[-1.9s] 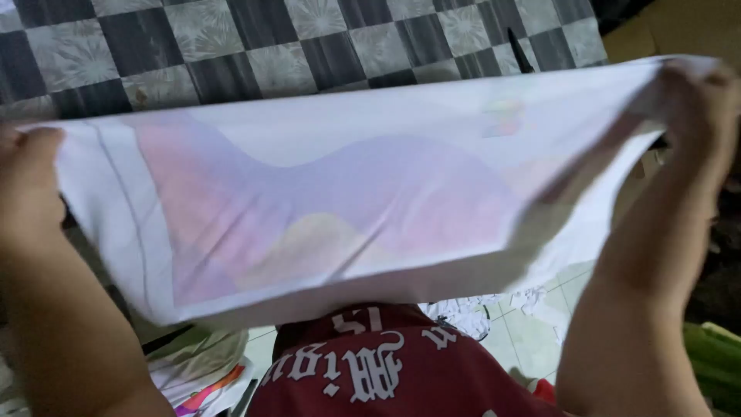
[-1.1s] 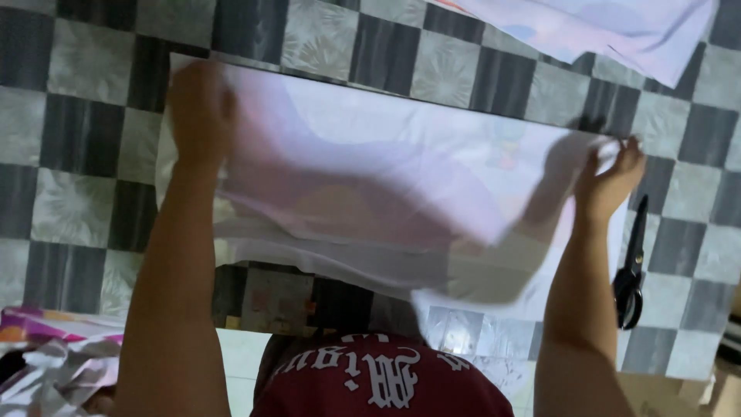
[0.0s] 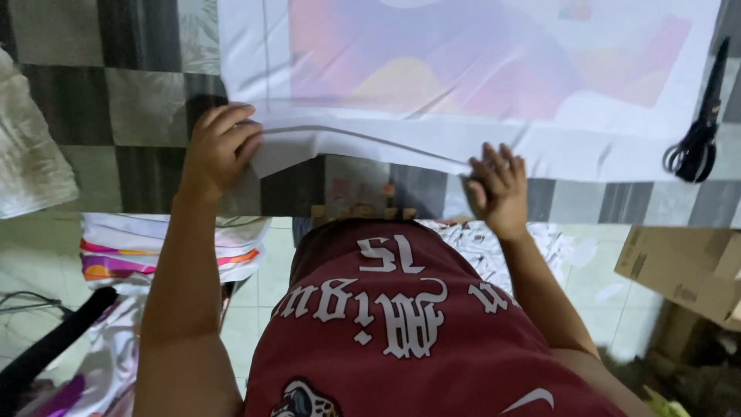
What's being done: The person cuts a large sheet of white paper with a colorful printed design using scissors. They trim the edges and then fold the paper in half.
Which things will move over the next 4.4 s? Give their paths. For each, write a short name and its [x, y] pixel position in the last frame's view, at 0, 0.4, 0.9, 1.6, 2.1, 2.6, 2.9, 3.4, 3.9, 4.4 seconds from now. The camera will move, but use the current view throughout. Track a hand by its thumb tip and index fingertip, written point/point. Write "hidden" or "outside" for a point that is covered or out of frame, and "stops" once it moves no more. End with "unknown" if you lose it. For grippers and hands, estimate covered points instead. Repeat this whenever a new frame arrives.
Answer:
white sheet with colorful print: [457, 64] [443, 79] [434, 81] [436, 80] [436, 75] [429, 79] [434, 81] stops
left hand: [264, 136]/[260, 128] [257, 122]/[254, 122] [254, 113]/[253, 118] [250, 107]/[249, 111] [241, 103]/[246, 109] [254, 185]/[241, 176] [251, 114]/[250, 112] [249, 120]/[247, 118] [242, 112]/[241, 114] [238, 97]/[239, 96]
right hand: [467, 183]/[471, 159] [424, 134]/[421, 128] [395, 122]/[397, 112] [393, 116]/[394, 109] [399, 115]/[395, 107] [368, 183]/[381, 170] [388, 123]/[389, 122] [388, 122]/[390, 118] stops

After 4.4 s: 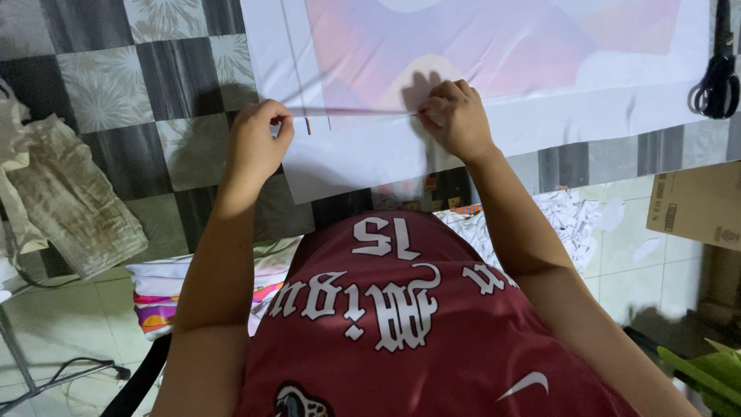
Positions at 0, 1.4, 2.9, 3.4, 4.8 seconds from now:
white sheet with colorful print: [469, 64] [453, 61] [460, 68] stops
left hand: [286, 121]/[287, 120] [310, 142]/[297, 132] [329, 125]/[302, 88] [336, 126]/[312, 98] [331, 129]/[308, 100]
right hand: [423, 116]/[423, 108] [559, 131]/[589, 110] [699, 23]/[723, 8] [712, 34]/[716, 33] [722, 37]/[730, 30]

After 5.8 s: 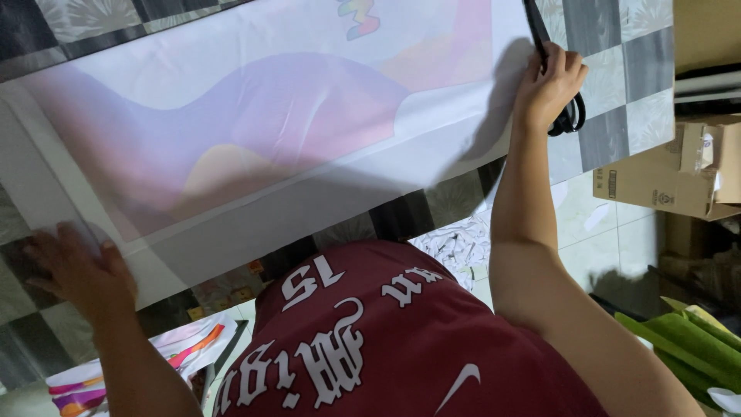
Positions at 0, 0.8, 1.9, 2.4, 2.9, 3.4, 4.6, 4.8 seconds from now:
white sheet with colorful print: [284, 130] [288, 132] [279, 119] [281, 125] [281, 125] [277, 148] [264, 156] [265, 156]
black scissors: [543, 49] [543, 49] [550, 70] [569, 104] [189, 406] outside [50, 410] [44, 400]
left hand: [110, 249]/[64, 228] [106, 245]/[68, 222] [124, 238]/[71, 219] [95, 257]/[41, 243] [108, 316]/[88, 283] [121, 330]/[105, 321] [99, 337]/[91, 335] [100, 335]/[91, 334]
right hand: [540, 54]/[544, 45] [448, 123]/[441, 108] [555, 105]/[558, 87] [567, 120]/[578, 113] [283, 387]/[288, 348] outside/[212, 406] [163, 369]/[180, 358] [157, 358]/[174, 349]

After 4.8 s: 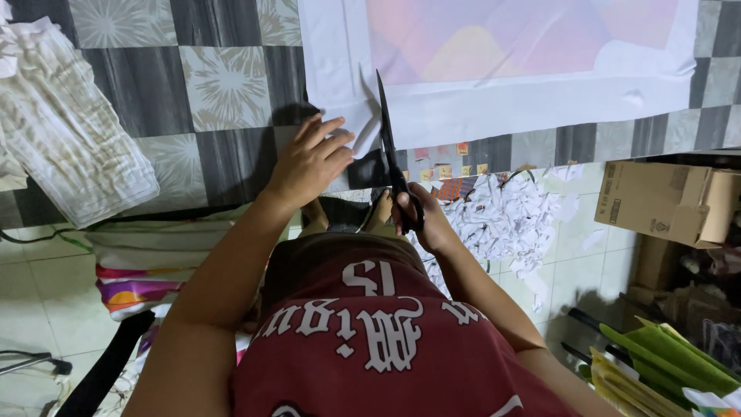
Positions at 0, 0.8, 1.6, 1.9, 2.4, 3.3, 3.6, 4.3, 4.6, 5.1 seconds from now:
white sheet with colorful print: [498, 49] [500, 42] [498, 38] [499, 35] [502, 23] [501, 8] outside outside stops
black scissors: [394, 164] [390, 154] [379, 128] [376, 101] [375, 99] [371, 40] [365, 9] outside outside outside
left hand: [354, 157]/[347, 153] [342, 132]/[336, 85] [341, 137]/[336, 90] [340, 139]/[334, 92] [343, 137]/[335, 89] [340, 129]/[336, 87] [340, 129]/[335, 85] stops
right hand: [400, 193]/[395, 199] [396, 186]/[391, 193] [384, 160]/[382, 170] [383, 130]/[379, 148] [375, 132]/[378, 143] [380, 81]/[377, 107] [378, 56]/[372, 86] [377, 41]/[372, 71] [371, 24]/[369, 59] [367, 30]/[372, 58]

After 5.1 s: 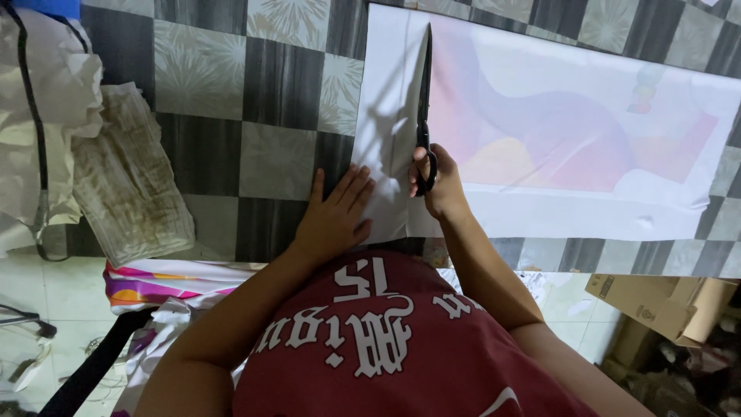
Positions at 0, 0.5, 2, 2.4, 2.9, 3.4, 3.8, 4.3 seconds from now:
white sheet with colorful print: [546, 137] [560, 134] [597, 209] [616, 212] [658, 186] [648, 172] [640, 173] [654, 176]
black scissors: [424, 125] [427, 107] [540, 298] [628, 350] [702, 248] [659, 297] [639, 298] [635, 276]
white offcut strip: [388, 127] [390, 121] [472, 292] [567, 311] hidden hidden hidden hidden
left hand: [371, 217]/[376, 181] [370, 217]/[375, 182] [420, 266]/[436, 258] [479, 209]/[492, 190] [551, 165]/[529, 124] [528, 163]/[515, 119] [613, 230]/[642, 196] [624, 187]/[638, 146]
right hand: [416, 147]/[414, 162] [428, 120]/[420, 135] [517, 343]/[527, 320] [607, 364]/[611, 352] [682, 267]/[679, 269] [651, 321]/[641, 320] [638, 317]/[618, 312] [633, 296]/[613, 292]

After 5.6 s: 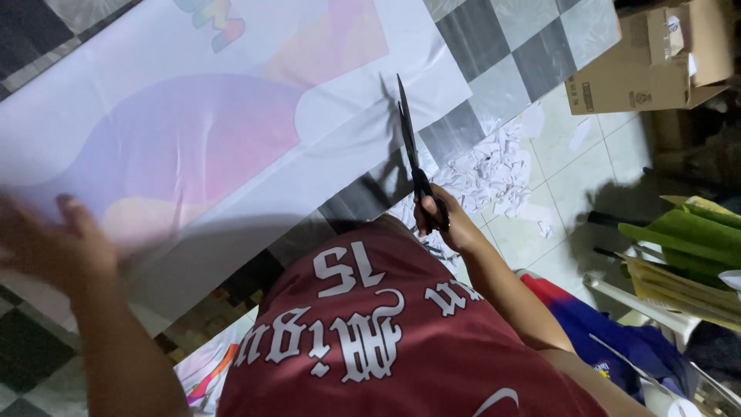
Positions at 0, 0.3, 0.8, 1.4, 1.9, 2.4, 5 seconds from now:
black scissors: [417, 168] [410, 154] [405, 141] [406, 126] [413, 128] [408, 99] [384, 39]
left hand: [67, 203]/[10, 193] [20, 237]/[10, 247] [28, 239]/[3, 240] [26, 238]/[3, 241] [27, 237]/[15, 239] [24, 233]/[4, 236] [31, 237]/outside
right hand: [425, 199]/[417, 204] [411, 186]/[412, 193] [407, 172]/[405, 180] [405, 157]/[414, 168] [412, 163]/[421, 164] [411, 132]/[419, 140] [387, 65]/[400, 83]

